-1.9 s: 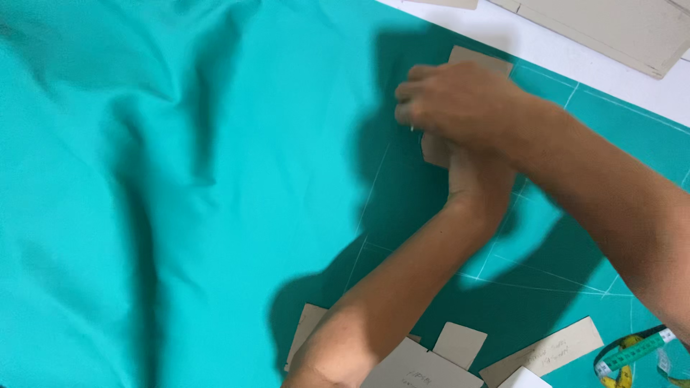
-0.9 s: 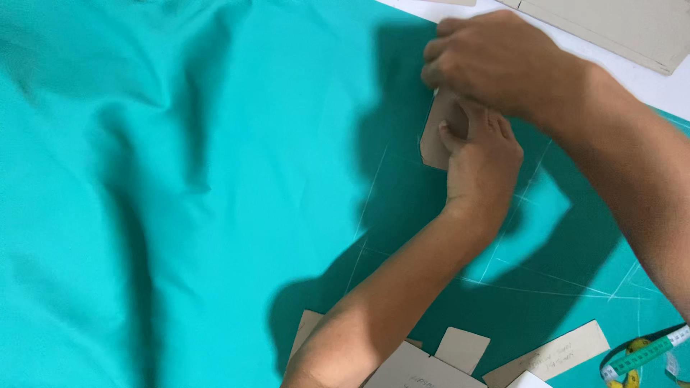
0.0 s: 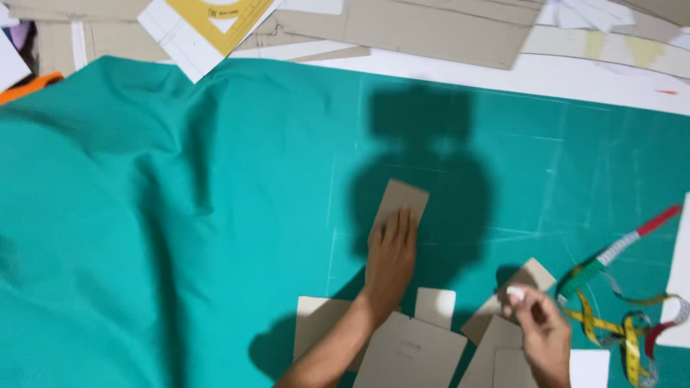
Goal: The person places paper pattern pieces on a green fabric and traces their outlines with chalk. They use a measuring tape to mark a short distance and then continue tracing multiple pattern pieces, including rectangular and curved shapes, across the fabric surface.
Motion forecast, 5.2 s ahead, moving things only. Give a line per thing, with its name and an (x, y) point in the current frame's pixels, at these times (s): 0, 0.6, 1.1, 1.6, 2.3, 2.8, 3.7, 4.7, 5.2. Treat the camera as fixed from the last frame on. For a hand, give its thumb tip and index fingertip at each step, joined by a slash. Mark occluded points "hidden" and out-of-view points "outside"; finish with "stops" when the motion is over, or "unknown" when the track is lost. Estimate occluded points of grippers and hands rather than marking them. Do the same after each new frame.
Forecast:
small tan cardboard pattern with clipped corner: (397, 219) (389, 247) (378, 126) (371, 108) (372, 106) (373, 107) (370, 113) (375, 109) (375, 109)
white tailor's chalk: (515, 293) (504, 360) (458, 247) (401, 108) (401, 104) (402, 105) (387, 98) (344, 138) (353, 92)
left hand: (401, 248)/(410, 216) (387, 255)/(394, 230) (384, 143)/(382, 114) (382, 129)/(379, 98) (381, 130)/(382, 99) (381, 130)/(381, 99) (393, 133)/(382, 109) (399, 141)/(396, 138) (404, 136)/(386, 109)
right hand: (516, 301)/(514, 292) (505, 369)/(505, 360) (481, 268)/(480, 262) (399, 112)/(401, 103) (399, 107)/(402, 104) (398, 109)/(401, 103) (390, 96)/(388, 90) (354, 136)/(351, 133) (366, 79)/(357, 78)

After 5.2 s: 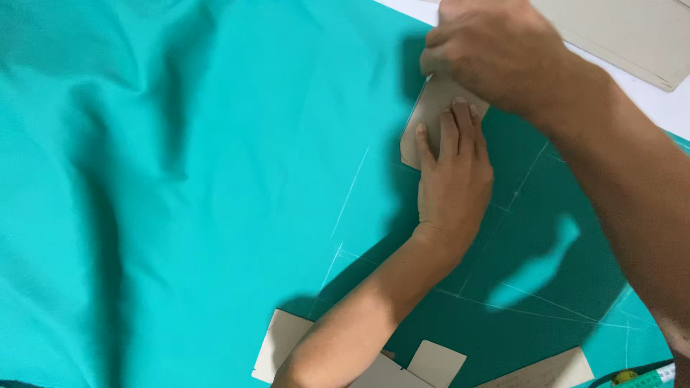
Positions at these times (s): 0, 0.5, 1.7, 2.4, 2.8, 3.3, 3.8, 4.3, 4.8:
small tan cardboard pattern with clipped corner: (442, 116) (442, 116) (442, 116) (442, 116) (451, 109) (309, 255) (341, 259) (313, 256) (482, 345)
white tailor's chalk: (429, 77) hidden (405, 154) (404, 157) (519, 206) (567, 356) outside outside outside
left hand: (477, 159)/(468, 115) (461, 139)/(464, 118) (433, 108)/(465, 95) (440, 96)/(470, 89) (442, 111)/(468, 103) (331, 280)/(326, 248) (373, 278)/(353, 250) (333, 262)/(354, 234) (483, 369)/(519, 369)
right hand: (456, 63)/(444, 57) (596, 5)/(599, 0) (407, 162)/(413, 168) (408, 159)/(414, 160) (518, 213)/(522, 211) (567, 364)/(570, 354) outside outside outside

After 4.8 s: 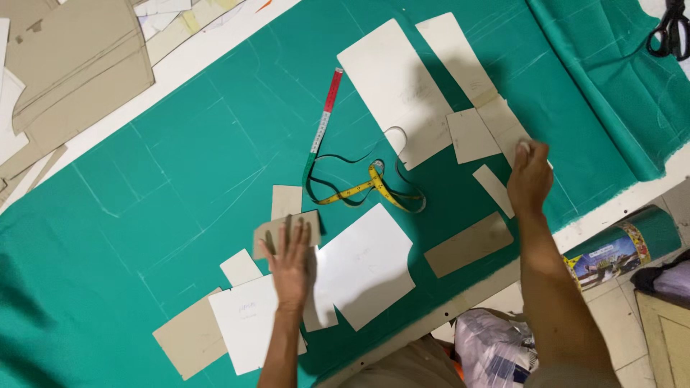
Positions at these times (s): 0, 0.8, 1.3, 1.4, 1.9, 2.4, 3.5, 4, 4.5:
small tan cardboard pattern with clipped corner: (287, 235) (331, 221) (283, 236) stops
white tailor's chalk: (524, 147) (577, 88) (545, 103) (495, 129) hidden hidden hidden hidden hidden
large white rectangular pattern: (397, 94) (397, 94) (397, 94) (397, 94) (397, 94) (397, 94) (371, 107) hidden hidden
white square pattern with handwriting: (252, 323) (252, 323) (252, 323) (252, 323) (242, 318) (295, 295) (279, 256) stops
wide tan cardboard pattern with arrow: (196, 333) (196, 333) (196, 333) (196, 333) (196, 333) (214, 299) (218, 274) stops
narrow white rectangular pattern: (320, 293) (320, 293) (320, 293) (320, 293) (304, 286) (311, 315) (311, 315) hidden hidden
green fabric: (259, 210) (259, 210) (259, 210) (259, 210) (259, 210) (259, 210) (259, 210) (156, 295) (145, 321)
left hand: (302, 247)/(303, 224) (339, 213)/(315, 191) (338, 224)/(313, 200) (313, 261)/(285, 242) (246, 342)/(211, 336) (252, 346)/(227, 319) outside/(176, 384) outside outside
right hand: (521, 148)/(527, 146) (577, 90)/(584, 89) (546, 102)/(544, 101) (497, 133)/(494, 128) (349, 264)/(350, 257) (313, 303)/(323, 283) (405, 129)/(437, 116) unknown

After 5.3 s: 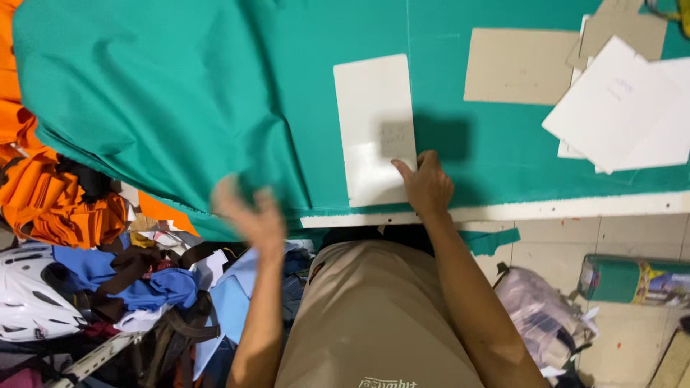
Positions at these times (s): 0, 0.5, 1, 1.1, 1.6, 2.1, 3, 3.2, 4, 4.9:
white tailor's chalk: hidden hidden hidden hidden hidden hidden hidden hidden (445, 131) (454, 167)
large white rectangular pattern: (376, 129) (378, 112) (376, 113) (375, 113) (375, 115) (378, 117) (382, 100) (384, 100) (382, 114) (382, 114)
left hand: (262, 191)/(228, 182) (377, 163)/(373, 125) (378, 164)/(372, 124) (379, 164)/(372, 125) (379, 168)/(373, 129) (381, 169)/(372, 128) (381, 147)/(377, 111) (381, 146)/(377, 108) (409, 171)/(410, 129) (410, 164)/(406, 128)
right hand: (397, 163)/(422, 162) (429, 194)/(431, 185) (411, 201)/(415, 186) (413, 200)/(416, 193) (414, 198)/(416, 198) (417, 200)/(420, 199) (418, 190)/(425, 174) (419, 189)/(424, 176) (445, 130)/(449, 125) (453, 165)/(462, 163)

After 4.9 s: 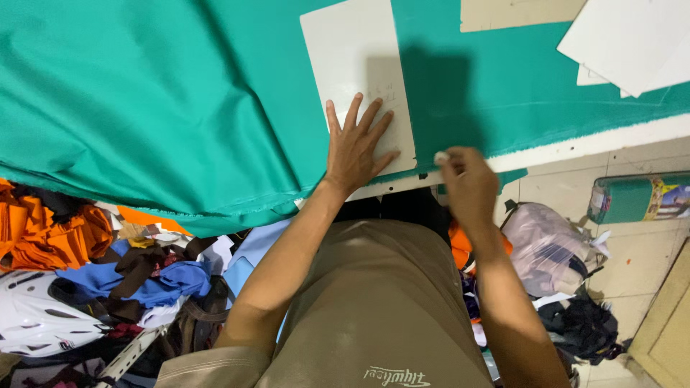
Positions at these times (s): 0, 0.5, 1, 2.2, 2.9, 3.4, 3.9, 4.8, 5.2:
white tailor's chalk: (441, 158) (404, 29) (321, 34) hidden hidden hidden (251, 25) hidden hidden
left hand: (394, 153)/(387, 114) (396, 153)/(375, 91) (391, 153)/(374, 86) (389, 138)/(385, 115) (380, 134)/(372, 110) (385, 139)/(373, 115) (378, 145)/(366, 120) (388, 127)/(371, 103) (406, 150)/(380, 100)
right hand: (440, 157)/(449, 153) (402, 31)/(406, 22) (322, 35)/(322, 29) (327, 97)/(316, 97) (343, 177)/(342, 178) (312, 79)/(302, 85) (267, 33)/(269, 33) (317, 194)/(316, 195) (421, 158)/(415, 153)

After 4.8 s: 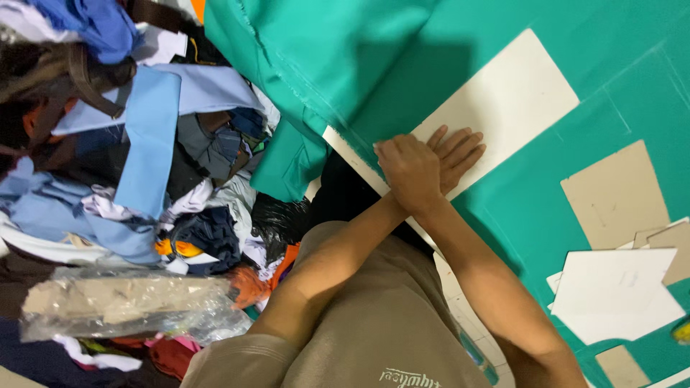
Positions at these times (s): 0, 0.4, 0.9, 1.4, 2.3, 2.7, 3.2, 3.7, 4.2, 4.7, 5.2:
white tailor's chalk: hidden hidden hidden (501, 260) (471, 224) (420, 178) (441, 203) (500, 241) hidden hidden hidden
large white rectangular pattern: (483, 119) (483, 119) (483, 119) (483, 119) (483, 119) (483, 119) (483, 119) (524, 139) (526, 198) (613, 192) outside
left hand: (461, 168)/(480, 144) (448, 193)/(487, 150) (450, 201)/(493, 158) (443, 182)/(481, 147) (445, 179)/(483, 139) (445, 177)/(483, 138) (446, 179)/(487, 140) (462, 191)/(494, 152) (451, 218)/(487, 202) (481, 102)/(509, 63) (506, 43)/outside
right hand: (381, 146)/(385, 146) (475, 213)/(480, 206) (460, 228)/(461, 219) (498, 263)/(506, 261) (467, 229)/(478, 225) (420, 184)/(423, 181) (441, 215)/(443, 206) (521, 235)/(511, 232) (494, 207)/(525, 225) (597, 207)/(583, 212) outside

